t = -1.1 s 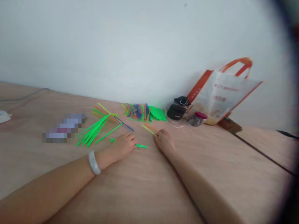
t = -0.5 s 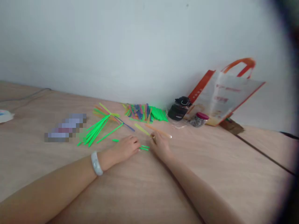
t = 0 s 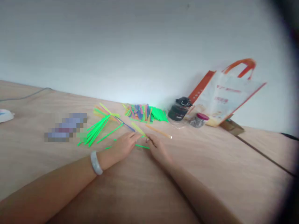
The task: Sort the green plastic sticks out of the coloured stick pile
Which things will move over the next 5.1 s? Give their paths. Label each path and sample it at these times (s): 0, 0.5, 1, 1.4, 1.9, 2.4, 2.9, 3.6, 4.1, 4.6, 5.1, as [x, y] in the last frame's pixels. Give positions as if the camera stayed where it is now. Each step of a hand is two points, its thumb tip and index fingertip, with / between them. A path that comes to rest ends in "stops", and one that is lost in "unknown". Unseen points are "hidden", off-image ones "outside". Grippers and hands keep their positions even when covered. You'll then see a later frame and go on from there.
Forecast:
yellow plastic propeller blade: [144, 134] [141, 134] [141, 135] [120, 112] [110, 115] hidden hidden hidden hidden hidden hidden
green plastic stick: [122, 142] [125, 142] [114, 131] [105, 123] hidden hidden hidden hidden hidden hidden hidden
orange plastic propeller blade: [158, 131] [158, 131] [158, 131] [158, 131] [158, 131] [156, 131] [150, 133] [142, 135] [141, 136] [122, 123] [122, 123]
green plastic stick: [133, 145] [133, 145] [133, 145] [133, 145] [133, 145] [131, 145] [128, 143] hidden hidden [107, 136] [110, 136]
left hand: [135, 140]/[142, 137] [133, 139]/[139, 137] [132, 140]/[138, 140] [116, 117]/[118, 114] [109, 117]/[110, 114] [140, 148]/[142, 144] [137, 143]/[143, 140] [134, 141]/[140, 141] [134, 142]/[140, 141] [118, 130]/[126, 126] [129, 136]/[131, 133]
right hand: [148, 140]/[143, 135] [144, 141]/[138, 136] [143, 143]/[138, 136] [152, 133]/[147, 130] [160, 132]/[158, 129] [159, 134]/[157, 133] [153, 137]/[150, 135] [145, 140]/[141, 138] [145, 142]/[139, 139] [145, 139]/[142, 134] [142, 146]/[138, 143]

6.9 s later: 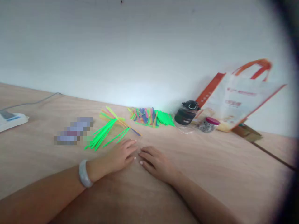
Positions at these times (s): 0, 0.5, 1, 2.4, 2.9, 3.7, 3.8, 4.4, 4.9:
orange plastic propeller blade: [128, 128] [130, 129] [152, 144] [158, 136] [157, 136] [160, 138] stops
green plastic stick: [119, 141] [120, 140] [132, 146] hidden [123, 149] stops
blue plastic propeller blade: [130, 128] [130, 128] [130, 128] [130, 128] [135, 131] [144, 141] [144, 141] [159, 136] [160, 136]
green plastic stick: [116, 138] [116, 138] [116, 138] [116, 138] [120, 136] [127, 150] [127, 150] [121, 146] [123, 146]
left hand: [134, 155]/[138, 147] [122, 140]/[129, 136] [131, 150]/[140, 147] [134, 146]/[138, 146] [123, 136]/[127, 134] [137, 147]/[138, 148] [137, 147]/[138, 148] [132, 145]/[136, 146] [119, 131]/[120, 127]
right hand: [143, 162]/[138, 156] [143, 162]/[138, 156] [156, 140]/[150, 144] [159, 137]/[157, 138] [154, 137]/[151, 138] [143, 142]/[142, 149] [144, 141]/[142, 147] [160, 138]/[159, 137] [160, 137]/[159, 134]

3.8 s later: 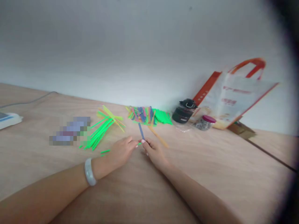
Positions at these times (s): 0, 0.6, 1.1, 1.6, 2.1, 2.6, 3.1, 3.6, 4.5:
yellow plastic propeller blade: hidden hidden hidden [131, 130] [140, 143] [140, 142] [160, 131] [157, 132] [162, 136]
green plastic stick: hidden hidden hidden [115, 138] [117, 150] [116, 150] [119, 145] [119, 145] hidden
blue plastic propeller blade: [143, 139] [158, 134] [158, 134] [162, 137] stops
green plastic stick: [125, 149] [119, 145] [121, 145] [121, 145] hidden hidden hidden hidden hidden
yellow plastic propeller blade: hidden hidden hidden hidden [115, 117] [115, 117] [115, 117] [115, 117] [138, 132]
left hand: [135, 145]/[136, 147] [131, 144]/[134, 144] [117, 130]/[118, 126] [122, 133]/[126, 130] [133, 148]/[136, 149] [135, 146]/[135, 149] [130, 142]/[135, 141] [130, 144]/[134, 144] [126, 137]/[133, 132]
right hand: [142, 139]/[140, 145] [159, 136]/[158, 136] [158, 136]/[157, 133] [152, 137]/[148, 136] [139, 144]/[139, 148] [140, 143]/[140, 148] [162, 131]/[159, 131] [160, 135]/[159, 134] [152, 136]/[146, 135]

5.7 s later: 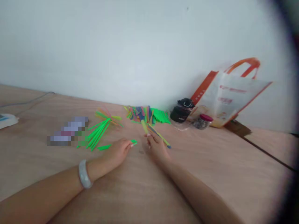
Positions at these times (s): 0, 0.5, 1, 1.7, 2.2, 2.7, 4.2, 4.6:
pink plastic propeller blade: [110, 117] [110, 117] [110, 117] [116, 118] [129, 122] [138, 141] [149, 135] [149, 136]
green plastic stick: hidden hidden hidden [103, 132] [111, 129] [119, 150] [120, 147] [120, 147]
pink plastic propeller blade: hidden hidden hidden hidden hidden [112, 118] [112, 118] [127, 123]
left hand: [132, 144]/[133, 148] [125, 143]/[129, 142] [113, 128]/[111, 119] [112, 125]/[110, 124] [119, 127]/[119, 127] [133, 148]/[135, 147] [119, 132]/[121, 128] [118, 129]/[122, 125]
right hand: [148, 134]/[145, 139] [152, 137]/[150, 138] [150, 137]/[149, 137] [149, 138]/[148, 138] [148, 135]/[144, 134] [139, 144]/[135, 146] [147, 140]/[145, 140] [146, 137]/[142, 138]

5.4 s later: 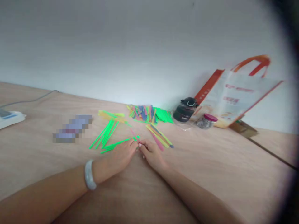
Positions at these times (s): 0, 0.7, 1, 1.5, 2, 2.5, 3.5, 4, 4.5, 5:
pink plastic propeller blade: [138, 141] [158, 138] [149, 139] [150, 138] [151, 138] [152, 138] hidden hidden hidden hidden
orange plastic propeller blade: [109, 118] [109, 118] [109, 118] [109, 118] [109, 118] [141, 137] [151, 142] [150, 138] hidden hidden
green plastic stick: hidden hidden hidden [102, 136] [111, 139] [121, 144] [123, 151] [121, 146] stops
left hand: [135, 149]/[138, 148] [136, 145]/[134, 151] [129, 146]/[135, 141] [130, 142]/[135, 140] [110, 125]/[111, 122] [131, 144]/[137, 140] [136, 145]/[134, 153] [128, 145]/[133, 141] [129, 142]/[134, 137] [108, 126]/[110, 125]
right hand: [139, 144]/[136, 147] [155, 132]/[152, 138] [149, 139]/[147, 138] [151, 138]/[149, 137] [146, 141]/[145, 141] [146, 137]/[140, 141] [150, 135]/[146, 139] [149, 139]/[147, 140] [152, 137]/[150, 137] [146, 141]/[145, 141]

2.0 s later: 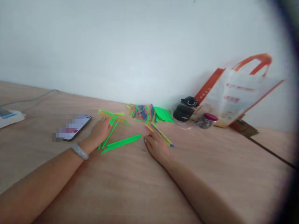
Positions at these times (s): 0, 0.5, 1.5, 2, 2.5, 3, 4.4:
orange plastic propeller blade: [109, 118] [141, 135] [151, 140] [150, 137] hidden hidden hidden
green plastic stick: [111, 138] [121, 143] [122, 150] [121, 145] [121, 145] [122, 144] hidden
orange plastic propeller blade: hidden [109, 120] [109, 120] [109, 120] [109, 120] [109, 119] [151, 135]
green plastic stick: [98, 135] [98, 135] [98, 135] [98, 135] [98, 135] hidden [118, 146]
left hand: [110, 124]/[111, 121] [131, 143]/[137, 139] [136, 144]/[134, 152] [128, 144]/[133, 140] [129, 141]/[134, 136] [108, 125]/[110, 124] [130, 143]/[135, 139]
right hand: [146, 140]/[145, 140] [146, 136]/[140, 140] [150, 134]/[146, 138] [149, 138]/[147, 139] [152, 137]/[150, 136] [146, 140]/[145, 140] [152, 136]/[149, 132]

